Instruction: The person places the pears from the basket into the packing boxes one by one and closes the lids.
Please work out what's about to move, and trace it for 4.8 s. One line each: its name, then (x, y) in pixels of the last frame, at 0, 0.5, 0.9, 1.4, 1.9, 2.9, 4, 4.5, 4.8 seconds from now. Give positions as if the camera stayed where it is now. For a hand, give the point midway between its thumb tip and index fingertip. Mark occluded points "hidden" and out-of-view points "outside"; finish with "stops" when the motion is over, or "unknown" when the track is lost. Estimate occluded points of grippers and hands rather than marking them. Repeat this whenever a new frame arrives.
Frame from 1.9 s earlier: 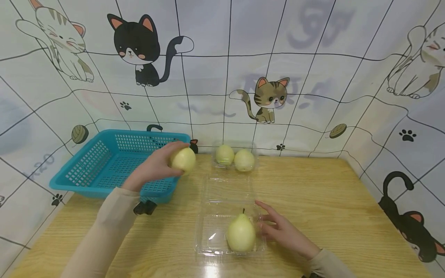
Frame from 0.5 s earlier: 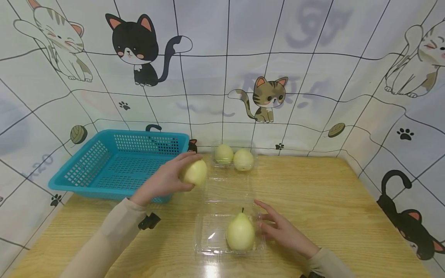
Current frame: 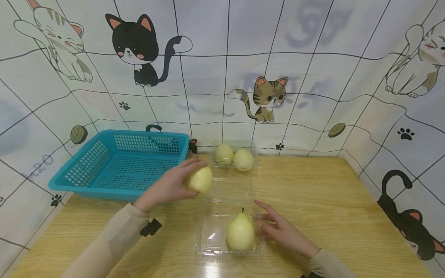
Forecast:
yellow pear: (200, 179) (204, 191) (208, 202) (213, 216) (216, 225) (216, 233) stops
left hand: (205, 179) (211, 191) (215, 202) (219, 217) (222, 225) (223, 233) (211, 201) (206, 193) (207, 190)
right hand: (260, 212) (260, 213) (261, 213) (261, 213) (261, 213) (260, 214) (267, 204) (266, 196) (264, 192)

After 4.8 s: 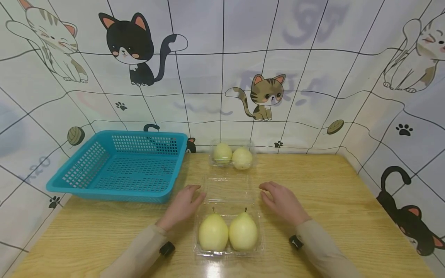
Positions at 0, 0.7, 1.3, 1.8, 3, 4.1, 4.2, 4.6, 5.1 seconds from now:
clear plastic clamshell box: (228, 217) (228, 217) (229, 219) (229, 217) (233, 207) (233, 209) (233, 210) (233, 214) (233, 218)
left hand: (205, 190) (203, 188) (204, 191) (204, 188) (207, 180) (206, 183) (206, 185) (205, 189) (201, 192)
right hand: (263, 191) (257, 189) (259, 192) (260, 189) (265, 179) (266, 187) (266, 188) (268, 195) (273, 196)

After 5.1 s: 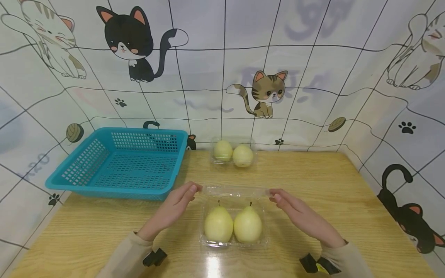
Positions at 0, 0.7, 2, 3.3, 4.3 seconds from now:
yellow pear: (218, 225) (218, 225) (222, 213) (221, 201) (221, 200)
yellow pear: (248, 225) (248, 225) (249, 211) (247, 200) (248, 200)
clear plastic clamshell box: (234, 217) (234, 219) (235, 209) (235, 198) (234, 197)
left hand: (202, 190) (205, 195) (211, 203) (209, 196) (210, 195)
right hand: (274, 194) (272, 198) (267, 207) (267, 197) (265, 196)

